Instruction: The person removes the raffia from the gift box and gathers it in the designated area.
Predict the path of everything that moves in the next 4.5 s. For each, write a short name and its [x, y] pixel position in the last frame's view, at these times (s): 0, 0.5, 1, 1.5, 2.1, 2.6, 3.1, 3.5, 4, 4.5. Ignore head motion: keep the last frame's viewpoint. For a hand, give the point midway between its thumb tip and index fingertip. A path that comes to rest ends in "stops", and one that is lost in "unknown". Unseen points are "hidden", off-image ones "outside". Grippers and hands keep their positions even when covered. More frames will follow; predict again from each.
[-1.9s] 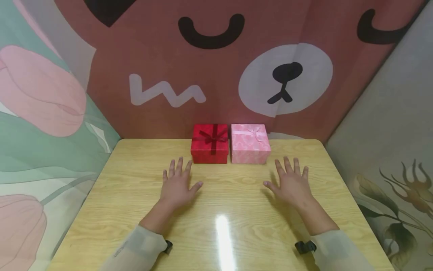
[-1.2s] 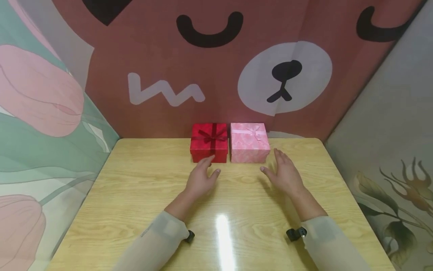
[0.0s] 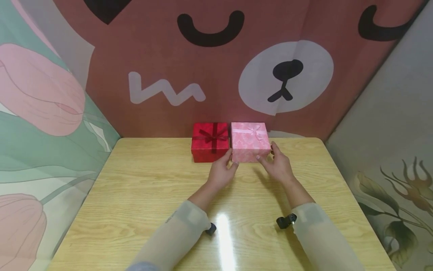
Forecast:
pink gift box lid with bow: [250, 136] [250, 136] [251, 138] [251, 142] [252, 146] [252, 152] [252, 157] [252, 162] [251, 168] [244, 174]
pink gift box base: [250, 157] [250, 156] [250, 158] [251, 162] [251, 167] [250, 173] [250, 179] [249, 184] [247, 193] [241, 199]
left hand: [236, 155] [237, 154] [237, 154] [236, 155] [236, 158] [237, 164] [236, 169] [234, 174] [232, 182] [225, 190]
right hand: [268, 149] [265, 148] [266, 149] [266, 153] [268, 159] [269, 164] [269, 170] [269, 176] [268, 184] [262, 192]

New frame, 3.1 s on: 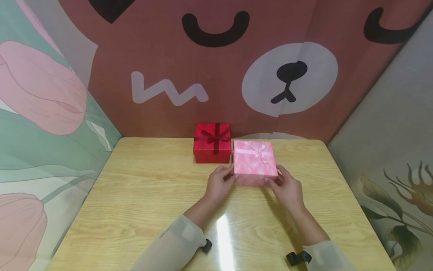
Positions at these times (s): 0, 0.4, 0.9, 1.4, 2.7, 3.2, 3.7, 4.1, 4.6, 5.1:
pink gift box lid with bow: [255, 158] [254, 163] [253, 170] [247, 176] [230, 177] [230, 176] [231, 173] [227, 170] [218, 168] [209, 167]
pink gift box base: [254, 181] [253, 186] [252, 195] [246, 201] [234, 199] stops
left hand: [238, 170] [237, 175] [235, 183] [227, 191] [212, 193] [213, 192] [212, 188] [208, 186] [199, 186] [190, 183]
right hand: [272, 172] [272, 178] [271, 187] [265, 194] [250, 192] [252, 190] [252, 187] [248, 184] [240, 182] [230, 180]

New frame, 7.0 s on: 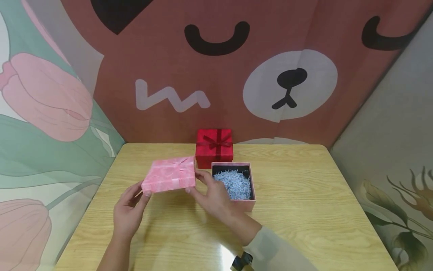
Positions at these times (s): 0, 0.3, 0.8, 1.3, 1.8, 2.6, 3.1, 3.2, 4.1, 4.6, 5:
pink gift box lid with bow: [170, 174] [163, 178] [159, 178] [162, 180] [166, 178] [168, 176] [169, 173] stops
left hand: [148, 187] [142, 186] [138, 183] [142, 180] [149, 176] [153, 174] [153, 171] [153, 172] [152, 171] [160, 168] [171, 169]
right hand: [192, 179] [187, 181] [182, 180] [179, 183] [181, 179] [182, 176] [185, 173] [185, 173] [185, 173] [187, 170] [194, 168]

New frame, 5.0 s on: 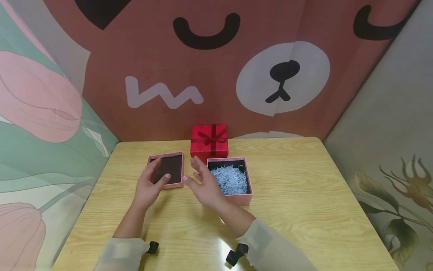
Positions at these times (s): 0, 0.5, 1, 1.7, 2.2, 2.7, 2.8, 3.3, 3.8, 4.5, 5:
light blue raffia bunch: [229, 181] [229, 181] [229, 181] [229, 181] [229, 181] [229, 181] [229, 181] [215, 177] [212, 178] [213, 182] [214, 182]
left hand: [166, 167] [182, 170] [192, 173] [206, 178] [214, 180] stops
right hand: [190, 166] [201, 166] [213, 168] [227, 170] [227, 173] [224, 173] [223, 173] [220, 178] [213, 179] [213, 188] [214, 189]

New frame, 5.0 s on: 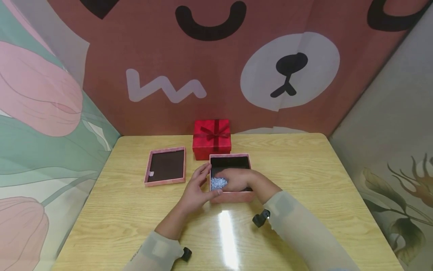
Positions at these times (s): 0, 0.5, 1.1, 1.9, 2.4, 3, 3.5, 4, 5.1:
light blue raffia bunch: [219, 183] [223, 182] [229, 179] [236, 172] [248, 165] [266, 160] [275, 161] [278, 162] [279, 167]
right hand: [217, 185] [218, 182] [220, 172] [226, 162] [240, 153] [261, 147] [273, 146] [279, 148] [282, 152]

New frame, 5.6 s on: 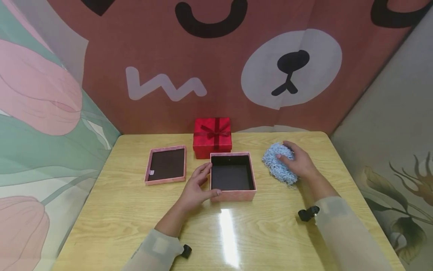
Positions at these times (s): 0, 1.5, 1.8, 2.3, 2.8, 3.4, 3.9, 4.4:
pink gift box base: [232, 177] [232, 177] [232, 177] [232, 178] [236, 178] [244, 176] [250, 172] [255, 168]
left hand: [217, 177] [218, 177] [218, 178] [218, 179] [221, 179] [230, 178] [237, 173] [241, 168]
right hand: [283, 148] [264, 162] [256, 171] [250, 178] [253, 179] [261, 176] [268, 171] [271, 167]

